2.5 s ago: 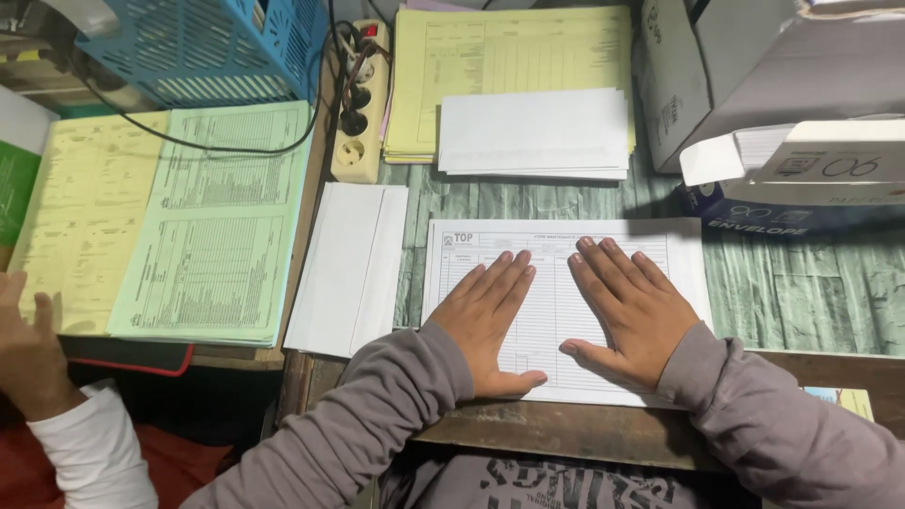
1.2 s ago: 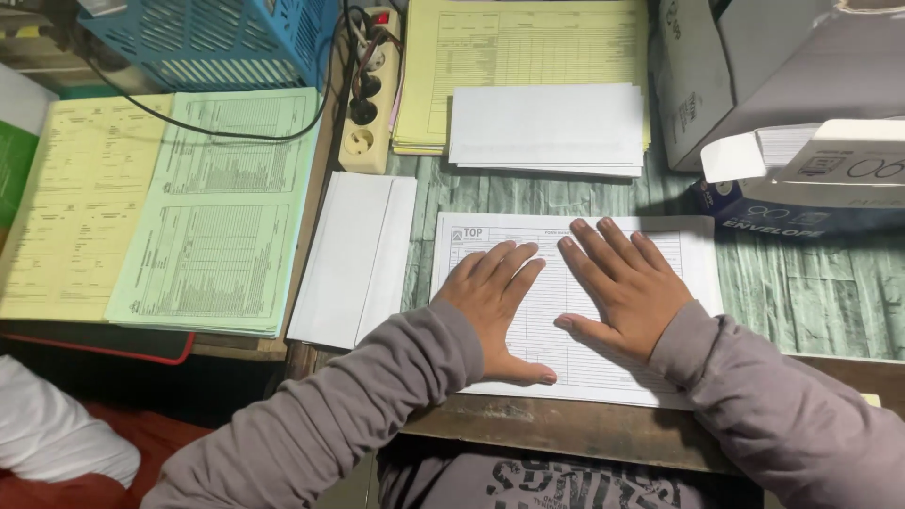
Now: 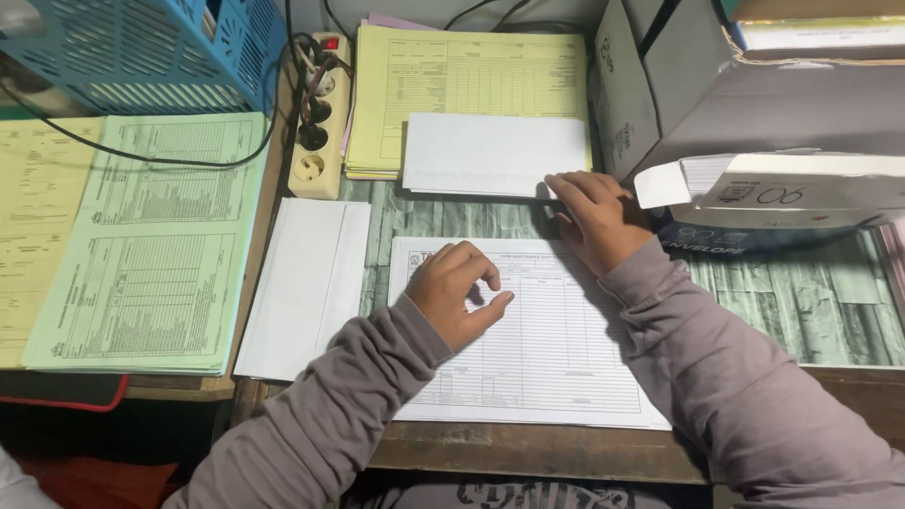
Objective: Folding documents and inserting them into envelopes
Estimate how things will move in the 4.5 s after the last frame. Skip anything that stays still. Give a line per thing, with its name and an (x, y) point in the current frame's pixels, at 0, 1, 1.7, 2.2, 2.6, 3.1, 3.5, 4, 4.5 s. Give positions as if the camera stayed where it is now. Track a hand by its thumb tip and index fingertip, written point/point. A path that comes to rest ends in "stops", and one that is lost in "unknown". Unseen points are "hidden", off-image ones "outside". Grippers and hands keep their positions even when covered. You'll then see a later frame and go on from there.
white envelope: (495, 153) (476, 191) (487, 200) (486, 203) (481, 208) (566, 161) (502, 222) (512, 250) (507, 266)
white printed form: hidden hidden hidden hidden hidden (406, 194) (433, 181) (434, 149) (426, 161)
left hand: (508, 295)/(491, 291) (461, 234)/(465, 221) (432, 228)/(413, 202) (463, 239)/(434, 204) (476, 237)/(468, 240) (400, 220)/(400, 212) (449, 224)/(381, 171) (428, 189)/(433, 158) (446, 225)/(425, 240)
right hand: (562, 215)/(547, 179) (534, 281)/(546, 201) (537, 258)/(529, 222) (517, 276)/(513, 240) (520, 260)/(515, 235) (602, 203)/(598, 178) (571, 228)/(553, 203) (542, 250)/(537, 227) (530, 266)/(518, 267)

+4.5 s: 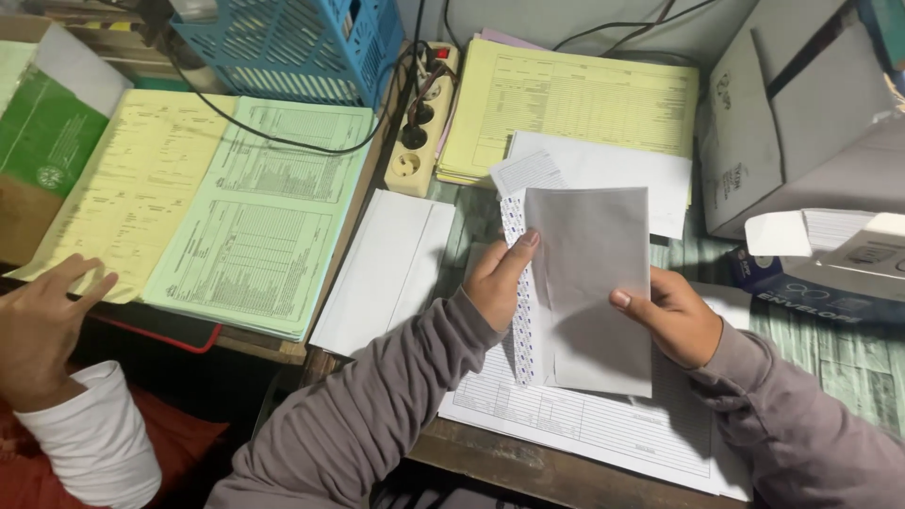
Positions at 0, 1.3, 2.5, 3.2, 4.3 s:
white envelope: (583, 290) (492, 264) (500, 264) (404, 271) (400, 278)
white printed form: (526, 173) (594, 234) (640, 221) (625, 234) (598, 264)
left hand: (536, 238)/(508, 250) (526, 263)/(545, 250) (404, 260)/(422, 247) (437, 338)/(426, 304) (589, 268)/(573, 221)
right hand: (613, 293)/(599, 293) (598, 328)/(595, 266) (639, 278)/(657, 220) (644, 270)/(635, 242) (609, 326)/(612, 225)

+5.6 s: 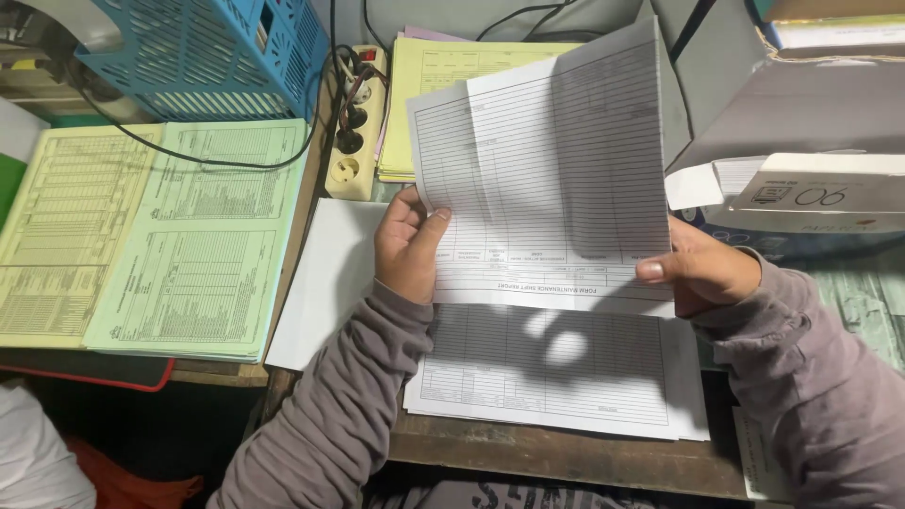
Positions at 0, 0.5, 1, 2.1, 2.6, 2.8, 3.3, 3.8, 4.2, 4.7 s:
white printed form: (544, 177) (530, 156) (679, 261) (498, 312) (510, 343) (514, 349) (520, 364) (564, 308) (594, 312) (572, 330)
left hand: (444, 212)/(436, 195) (426, 201)/(406, 173) (445, 240)/(431, 181) (491, 345)/(529, 306) (477, 374)/(518, 343) (479, 387)/(519, 356) (485, 368)/(531, 340) (481, 324)/(513, 365) (473, 254)/(510, 232) (436, 281)/(430, 254)
right hand: (643, 267)/(598, 222) (704, 184)/(756, 139) (859, 97)/(830, 63) (595, 283)/(587, 223) (578, 300)/(565, 227) (578, 311)/(554, 241) (563, 321)/(548, 241) (594, 282)/(569, 245) (674, 277)/(621, 237) (701, 318)/(712, 280)

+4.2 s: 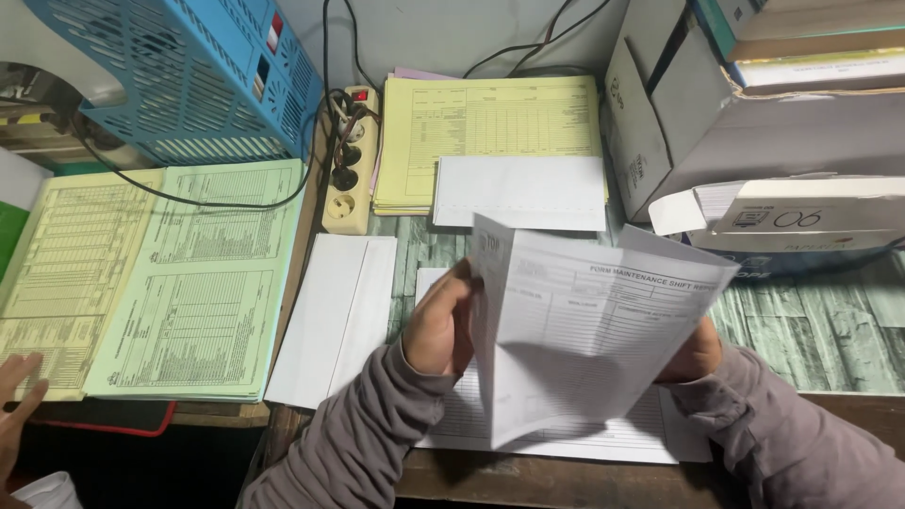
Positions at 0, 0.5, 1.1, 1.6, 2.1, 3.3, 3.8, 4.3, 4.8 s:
white printed form: (587, 332) (567, 350) (552, 360) stops
left hand: (467, 280)/(501, 257) (431, 309)/(424, 282) (451, 328)/(442, 298) (548, 452)/(566, 356) (544, 439)/(516, 309) (564, 434)/(541, 309) (562, 434)/(537, 311) (551, 434)/(524, 309) (539, 446)/(495, 327)
right hand: (661, 296)/(608, 258) (692, 333)/(700, 295) (644, 339)/(637, 299) (586, 373)/(566, 317) (567, 386)/(556, 311) (599, 365)/(618, 282) (611, 354)/(629, 279) (572, 400)/(572, 304) (576, 402)/(571, 307)

